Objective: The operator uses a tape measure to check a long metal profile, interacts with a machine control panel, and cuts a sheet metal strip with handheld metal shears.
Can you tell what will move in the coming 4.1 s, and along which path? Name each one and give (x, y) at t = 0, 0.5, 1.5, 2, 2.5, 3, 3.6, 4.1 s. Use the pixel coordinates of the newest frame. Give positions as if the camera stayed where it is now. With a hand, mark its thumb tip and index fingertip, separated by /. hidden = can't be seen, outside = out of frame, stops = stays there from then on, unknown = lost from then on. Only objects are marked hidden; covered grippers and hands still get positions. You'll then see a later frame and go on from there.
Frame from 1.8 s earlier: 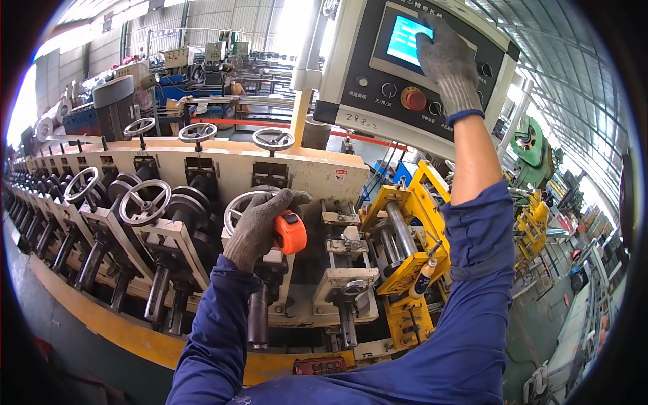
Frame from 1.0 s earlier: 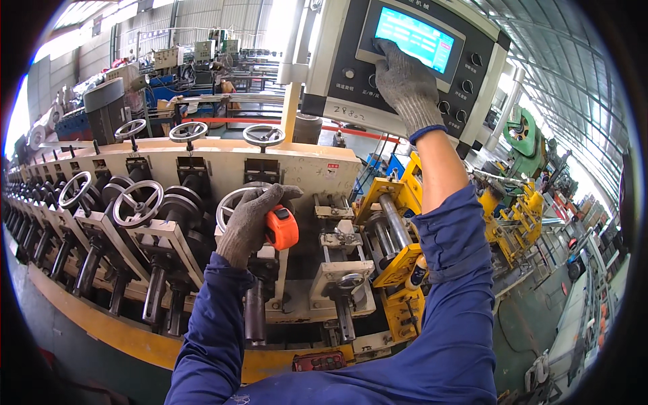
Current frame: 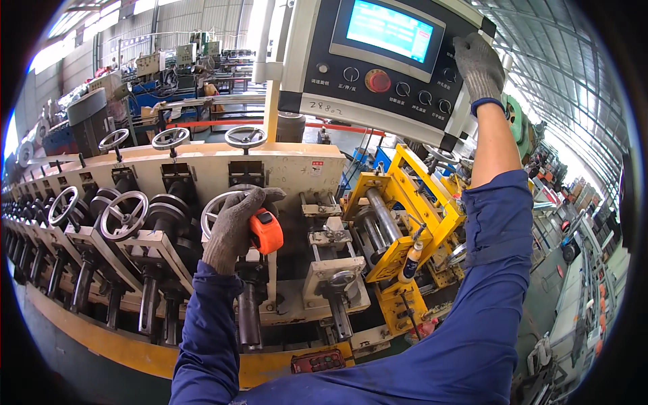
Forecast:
orange tape measure: (266, 231) (265, 231) (267, 231) (266, 231) (269, 233) (267, 234) (242, 230) (249, 232)
right hand: (458, 37)/(467, 44) (464, 38)/(465, 48) (359, 41)/(363, 36) (377, 39)/(381, 38) (456, 42)/(465, 47) (402, 86)/(406, 78) (397, 197)/(398, 195) outside

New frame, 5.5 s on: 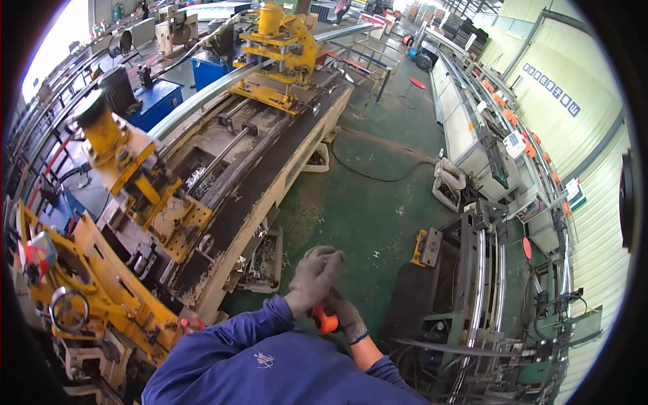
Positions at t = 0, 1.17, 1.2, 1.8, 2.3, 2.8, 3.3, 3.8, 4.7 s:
orange tape measure: (325, 319) hidden hidden (349, 129) (351, 125) (350, 128) (357, 134) (367, 140) (383, 109)
shorter silver metal profile: (197, 101) (225, 88) (218, 87) (230, 97) (226, 107) (271, 63) (267, 69) (280, 63) (280, 63)
left hand: (337, 262)/(339, 259) (229, 89)/(224, 88) (228, 85)/(222, 83) (221, 87)/(215, 93) (209, 99)/(205, 104) (251, 67)/(246, 69) (241, 75)/(236, 79) (255, 121)/(249, 124) (319, 50)/(315, 45)
right hand: (327, 293)/(317, 285) (369, 188)/(372, 197) (367, 182)/(370, 191) (340, 123)/(343, 130) (341, 119)/(346, 126) (341, 122)/(345, 128) (348, 128)/(351, 133) (361, 132)/(361, 136) (391, 136)/(393, 142)

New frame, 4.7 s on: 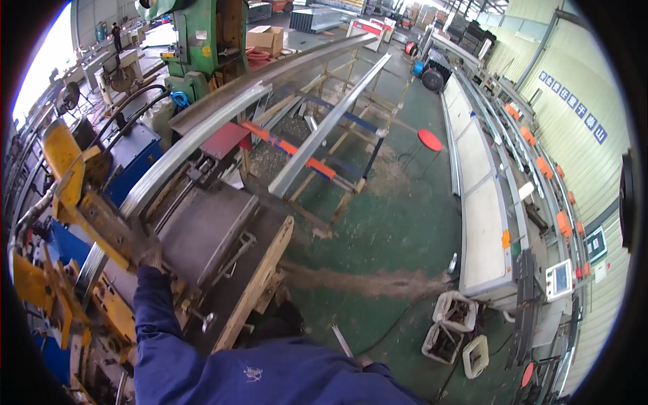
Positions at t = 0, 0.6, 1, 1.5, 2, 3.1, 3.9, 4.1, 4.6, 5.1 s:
orange tape measure: (317, 346) (348, 287) (334, 253) (328, 203) (316, 203) (299, 166) (296, 128) (290, 92) (313, 182) (309, 177)
shorter silver metal profile: (177, 157) (188, 125) (194, 130) (228, 104) (224, 126) (295, 137) (288, 104) (285, 43) hidden hidden
left hand: (148, 233)/(138, 216) (138, 191)/(128, 170) (141, 194)/(136, 193) (199, 131)/(197, 134) (166, 178)/(163, 179) (287, 181)/(274, 178) (243, 190)/(239, 193) (244, 72)/(236, 65) (270, 140)/(267, 138) (269, 220)/(264, 224)
right hand: (338, 357)/(343, 357) (331, 274)/(339, 279) (322, 234)/(326, 242) (316, 188)/(318, 196) (302, 190)/(305, 196) (293, 149)/(288, 153) (294, 111)/(288, 113) (287, 78)/(281, 80) (298, 169)/(296, 174) (294, 161)/(292, 168)

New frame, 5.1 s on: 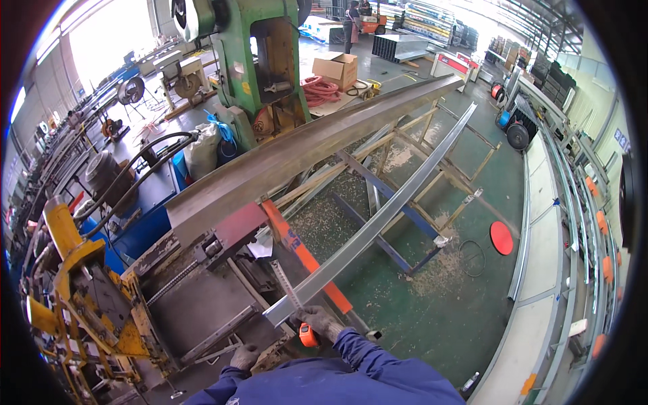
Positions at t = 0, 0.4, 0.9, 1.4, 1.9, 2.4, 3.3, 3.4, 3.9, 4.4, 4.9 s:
orange tape measure: (308, 335) (315, 391) (333, 386) (369, 385) (367, 381) (369, 381) (373, 393) (373, 392) outside outside outside
left hand: (258, 352)/(256, 349) (255, 381)/(254, 378) outside/(270, 403) (291, 401)/(287, 396) (291, 399)/(287, 394) (292, 400)/(288, 396) outside outside outside outside outside
right hand: (297, 310)/(293, 316) (300, 378)/(302, 381) (318, 377)/(322, 379) (359, 378)/(360, 381) (357, 372)/(360, 374) (358, 369)/(360, 374) (361, 385)/(363, 386) (361, 386)/(362, 385) (340, 404)/(345, 400) outside outside

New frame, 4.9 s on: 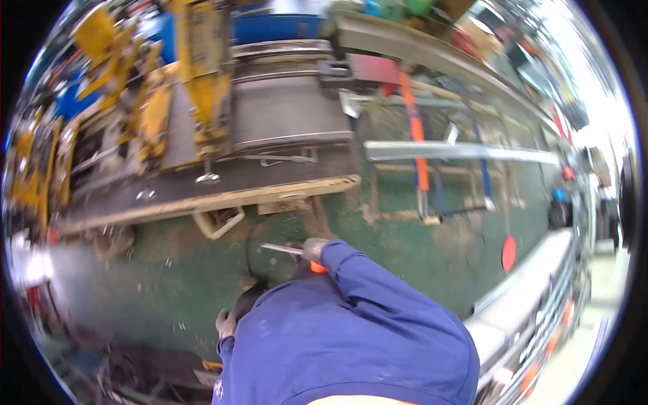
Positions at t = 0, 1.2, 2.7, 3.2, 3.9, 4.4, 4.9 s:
orange tape measure: (318, 266) (301, 287) (291, 290) stops
left hand: (233, 307)/(231, 305) (216, 280)/(216, 276) (206, 267)/(205, 262) (209, 271)/(208, 269) (210, 270)/(209, 263) stops
right hand: (306, 256)/(310, 255) (293, 273)/(299, 274) (287, 279)/(293, 277) (284, 282)/(292, 281) (284, 283)/(294, 283) stops

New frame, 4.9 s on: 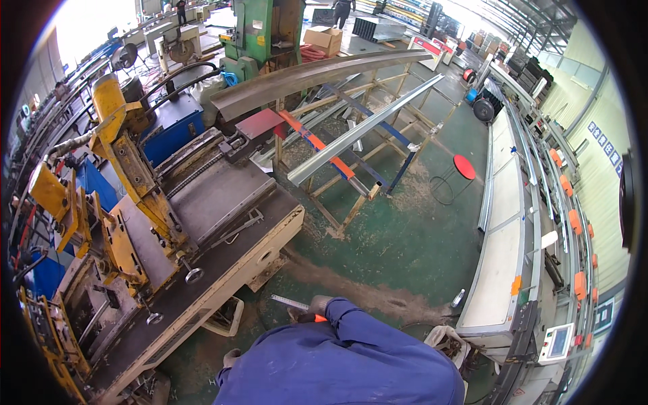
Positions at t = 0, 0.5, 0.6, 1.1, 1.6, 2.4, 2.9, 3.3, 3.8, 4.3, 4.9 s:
orange tape measure: (320, 318) (327, 319) (322, 320) (312, 332) (248, 359) outside outside hidden hidden hidden outside
left hand: (246, 354)/(239, 350) (260, 363)/(255, 360) (266, 369)/(261, 366) (256, 390)/(254, 386) outside outside unknown
right hand: (307, 315)/(315, 310) (311, 314)/(315, 311) (308, 317)/(311, 314) (298, 336)/(304, 327) (234, 366)/(239, 360) outside outside unknown

